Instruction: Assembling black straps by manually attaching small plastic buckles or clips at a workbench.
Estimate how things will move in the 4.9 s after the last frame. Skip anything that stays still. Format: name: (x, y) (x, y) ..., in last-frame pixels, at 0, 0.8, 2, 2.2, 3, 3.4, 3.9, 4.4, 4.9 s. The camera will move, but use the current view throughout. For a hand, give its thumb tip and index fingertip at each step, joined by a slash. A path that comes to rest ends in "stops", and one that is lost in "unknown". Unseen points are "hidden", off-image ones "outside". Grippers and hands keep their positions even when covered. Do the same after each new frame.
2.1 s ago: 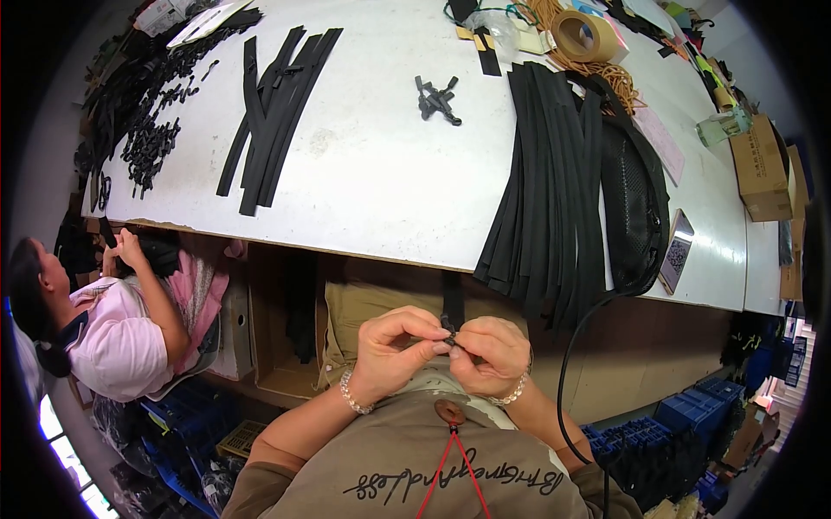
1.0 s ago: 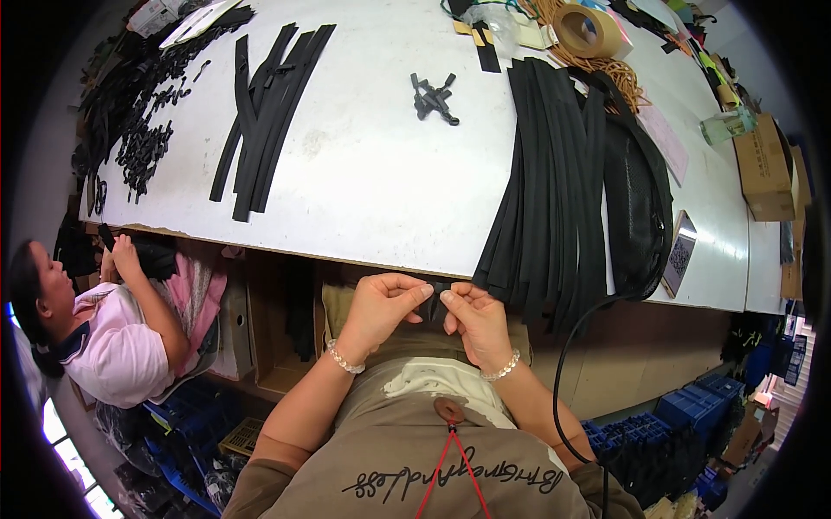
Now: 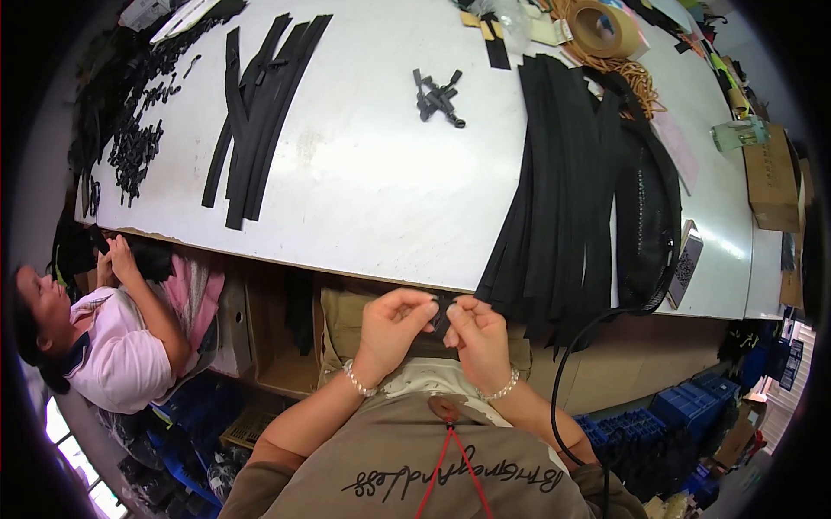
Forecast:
left hand: (432, 307)/(433, 304) (434, 347)/(438, 334) (445, 364)/(450, 351) (447, 361)/(452, 348) (437, 343)/(441, 329) (436, 323)/(439, 310) (436, 297)/(437, 295) stops
right hand: (454, 311)/(452, 310) (450, 352)/(454, 342) (453, 366)/(463, 372) (454, 361)/(468, 367) (447, 342)/(454, 343) (444, 325)/(453, 329) (452, 301)/(454, 301) (455, 301)/(453, 304) (458, 298)/(458, 301)

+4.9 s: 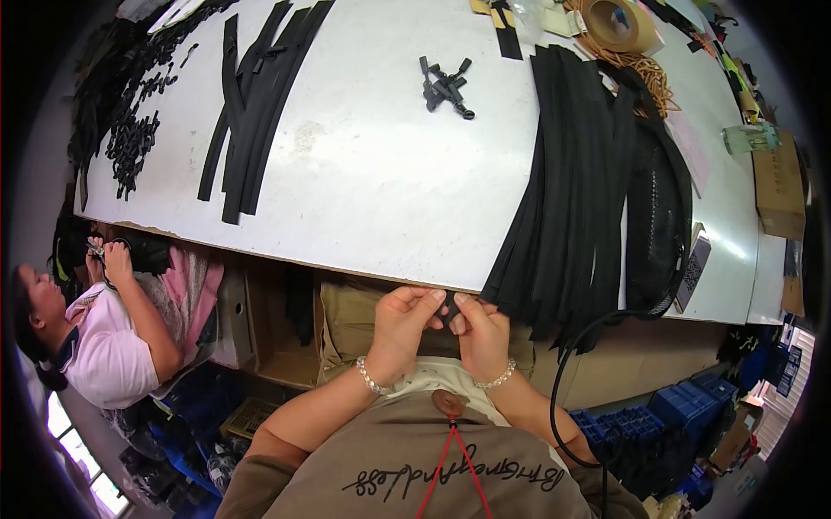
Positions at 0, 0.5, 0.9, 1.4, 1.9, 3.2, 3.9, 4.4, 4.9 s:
black zipper strap: (449, 309) (447, 321) (447, 328) (443, 324) (446, 321) (445, 309) (447, 310) (446, 308) (452, 312)
left hand: (438, 294)/(440, 294) (436, 330)/(437, 326) (437, 333)/(441, 323) (443, 358)/(452, 343) (443, 355)/(449, 342) (436, 295)/(441, 297) (439, 292)/(444, 293) (434, 294)/(439, 293) (443, 296)/(446, 295)
right hand: (461, 296)/(460, 299) (458, 337)/(458, 332) (457, 339)/(458, 336) (450, 363)/(455, 358) (455, 358)/(464, 362) (454, 303)/(459, 306) (456, 302)/(461, 299) stops

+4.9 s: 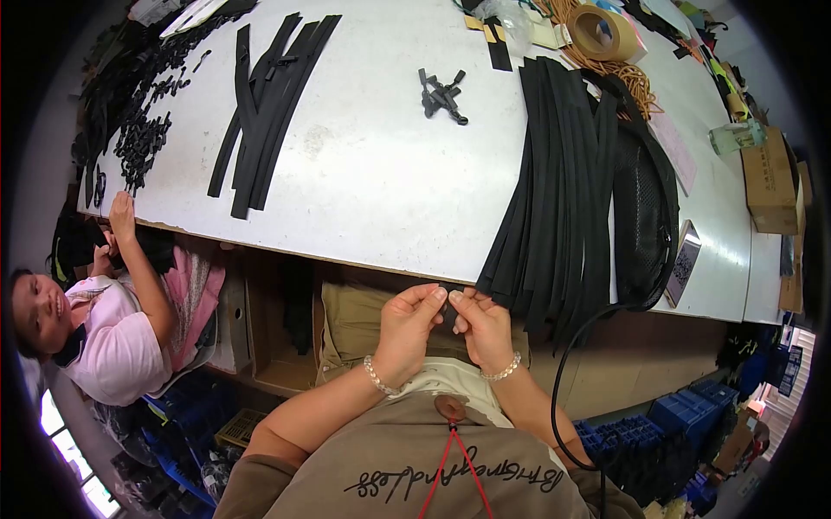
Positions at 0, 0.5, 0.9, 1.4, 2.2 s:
left hand: (440, 293)/(444, 292) (439, 292)/(445, 293) (439, 292)/(443, 291) (437, 308)/(439, 298) (442, 316)/(449, 307)
right hand: (455, 296)/(462, 294) (456, 295)/(459, 294) (456, 293)/(456, 293) (452, 312)/(453, 314) (456, 320)/(466, 328)

